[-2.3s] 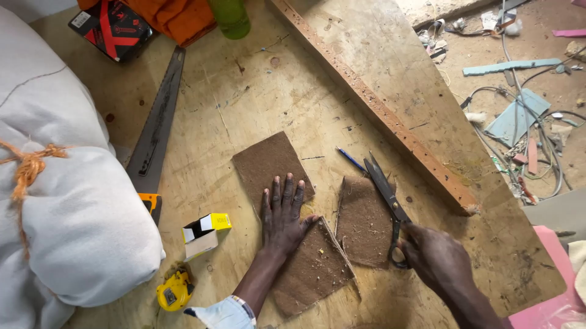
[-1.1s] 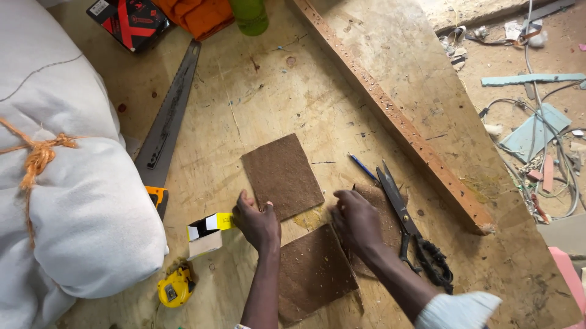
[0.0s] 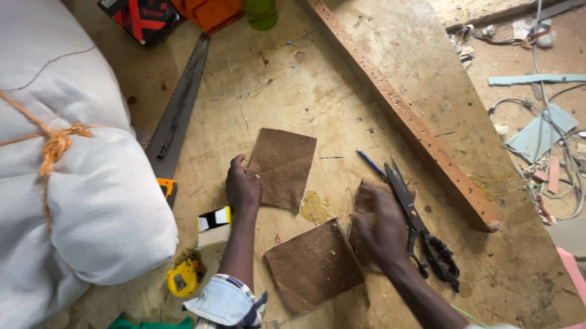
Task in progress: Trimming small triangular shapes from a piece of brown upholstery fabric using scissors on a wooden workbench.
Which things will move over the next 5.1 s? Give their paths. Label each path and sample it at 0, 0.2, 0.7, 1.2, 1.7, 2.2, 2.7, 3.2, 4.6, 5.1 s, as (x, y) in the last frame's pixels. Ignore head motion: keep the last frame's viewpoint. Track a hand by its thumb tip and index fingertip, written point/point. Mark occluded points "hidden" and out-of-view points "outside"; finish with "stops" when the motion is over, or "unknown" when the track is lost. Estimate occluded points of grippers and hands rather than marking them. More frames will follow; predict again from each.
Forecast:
black-handled scissors: (417, 225) (413, 217) (414, 222) (352, 257) (350, 264) (335, 256) (330, 251) (327, 249) hidden hidden
brown upholstery fabric piece: (282, 169) (281, 172) (282, 175) (279, 174) (280, 171) (277, 172) (275, 173) (272, 171) (271, 165) (268, 159)
left hand: (255, 177)/(243, 156) (269, 187)/(243, 172) (296, 206)/(293, 208) (297, 202)/(296, 212) (298, 202)/(297, 210) (298, 205)/(299, 209) (297, 208)/(301, 211) (301, 204)/(302, 210) (303, 208)/(304, 214) (303, 203)/(302, 209)
right hand: (350, 216)/(361, 188) (405, 261)/(411, 224) (413, 265)/(420, 229) (360, 296)/(358, 251) (365, 297)/(351, 266) (342, 289)/(336, 255) (337, 277)/(330, 247) (333, 275)/(325, 246) unknown

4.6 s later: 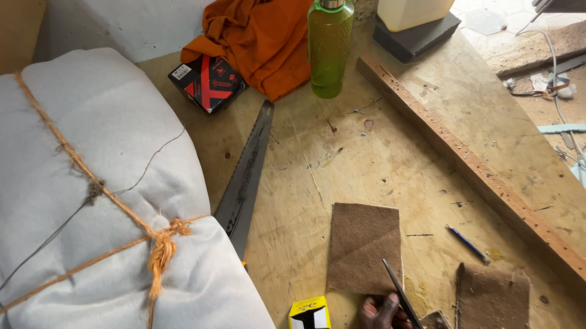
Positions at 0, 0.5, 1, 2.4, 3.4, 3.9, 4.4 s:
black-handled scissors: hidden hidden (415, 328) outside outside outside outside
brown upholstery fabric piece: (365, 249) (360, 242) (363, 240) (378, 253) (398, 279) (397, 284) (397, 286)
left hand: (393, 293)/(393, 299) (391, 286)/(389, 292) (388, 284)/(388, 290) (410, 299)/(407, 307) outside outside outside

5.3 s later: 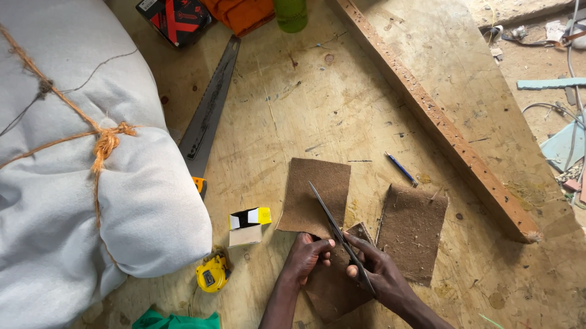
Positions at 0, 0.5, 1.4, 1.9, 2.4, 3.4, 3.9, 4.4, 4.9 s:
black-handled scissors: (341, 239) (337, 233) (333, 230) (333, 229) (334, 237) (333, 245) (335, 247) (335, 265) (337, 300)
brown upholstery fabric piece: (315, 196) (316, 200) (315, 200) (314, 202) (314, 202) (314, 202) (317, 203) (317, 214) (320, 251)
left hand: (335, 242)/(327, 248) (335, 246)/(322, 254) (337, 246)/(331, 252) (336, 249)/(331, 270) (315, 249)/(321, 239) (258, 239)/(281, 222) (308, 213)/(284, 193) (310, 210)/(295, 197) (313, 251)/(309, 226)
right hand: (349, 268)/(344, 235) (346, 261)/(339, 230) (337, 258)/(334, 228) (335, 259)/(336, 229) (335, 260)/(336, 232) (335, 267)/(334, 239) (339, 267)/(337, 240) (341, 294)/(336, 261) outside/(337, 305)

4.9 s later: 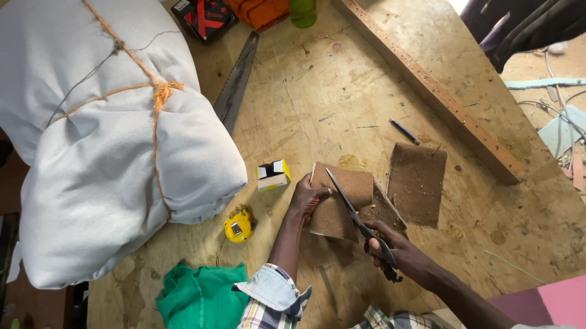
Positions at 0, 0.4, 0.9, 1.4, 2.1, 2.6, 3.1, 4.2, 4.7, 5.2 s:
black-handled scissors: (358, 220) (359, 227) (357, 226) (357, 226) (353, 218) (351, 217) (353, 220) (350, 220) (347, 215) (345, 215)
brown upholstery fabric piece: (337, 201) (340, 206) (339, 209) (338, 209) (333, 211) (332, 213) (332, 217) (331, 223) (327, 222) (325, 221)
left hand: (333, 190)/(327, 175) (333, 195)/(329, 180) (334, 200)/(327, 173) (335, 200)/(319, 170) (327, 185)/(326, 187) (324, 188)/(323, 193) (330, 191)/(327, 191) (327, 195)/(324, 199) (320, 183)/(317, 191) (322, 187)/(319, 194)
right hand: (369, 242)/(357, 229) (368, 246)/(357, 230) (364, 245)/(353, 231) (360, 245)/(354, 229) (358, 235)/(351, 220) (357, 238)/(349, 223) (361, 239)/(353, 220) (355, 236)/(347, 219) stops

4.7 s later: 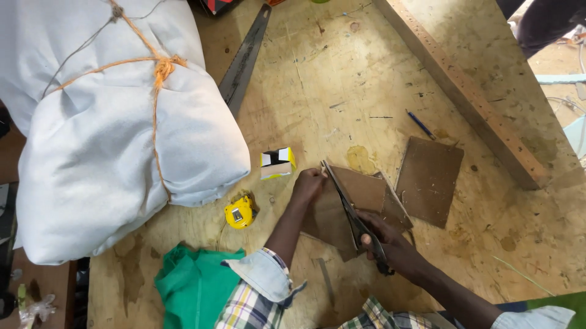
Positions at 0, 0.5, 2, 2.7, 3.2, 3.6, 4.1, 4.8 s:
black-handled scissors: (353, 214) (350, 213) (368, 205) (414, 175) stops
brown upholstery fabric piece: (330, 216) (328, 214) (330, 218) (351, 203) (337, 215) (311, 238) (297, 240) (297, 240)
left hand: (326, 175)/(322, 183) (327, 179)/(324, 186) (312, 171)/(313, 177) (326, 161)/(331, 166) (287, 187)/(291, 193) (264, 218)/(268, 219) (267, 216)/(265, 212) (373, 214)/(356, 204)
right hand: (361, 234)/(352, 214) (357, 234)/(350, 216) (378, 230)/(368, 201) (377, 218)/(384, 181) (362, 222)/(360, 220) (348, 228)/(347, 220) (379, 193)/(386, 173) (375, 193)/(384, 172)

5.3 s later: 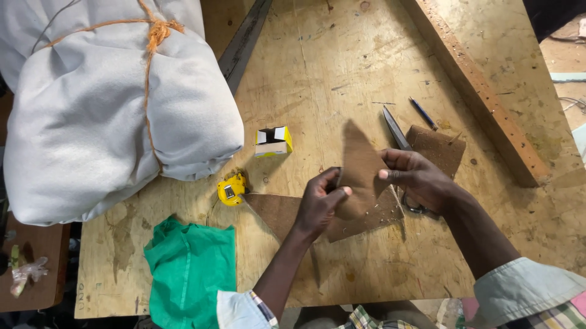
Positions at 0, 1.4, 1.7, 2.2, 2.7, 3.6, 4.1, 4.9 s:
brown fabric triangle: (360, 174) (284, 217) (292, 214) stops
small yellow cardboard box: (273, 142) (273, 142) (273, 142) (273, 142) (273, 142) (270, 142) (330, 55) hidden
left hand: (354, 193)/(360, 175) (250, 219)/(270, 195) (255, 211)/(268, 192) (253, 213)/(252, 189) (253, 208)/(244, 182) (255, 206)/(260, 190) (252, 201)/(259, 186) unknown
right hand: (373, 178)/(363, 165) (298, 239)/(299, 234) (297, 247)/(299, 245) (327, 227)/(321, 219) (313, 207)/(309, 199) (280, 146)/(277, 127) (336, 63)/(343, 49) unknown

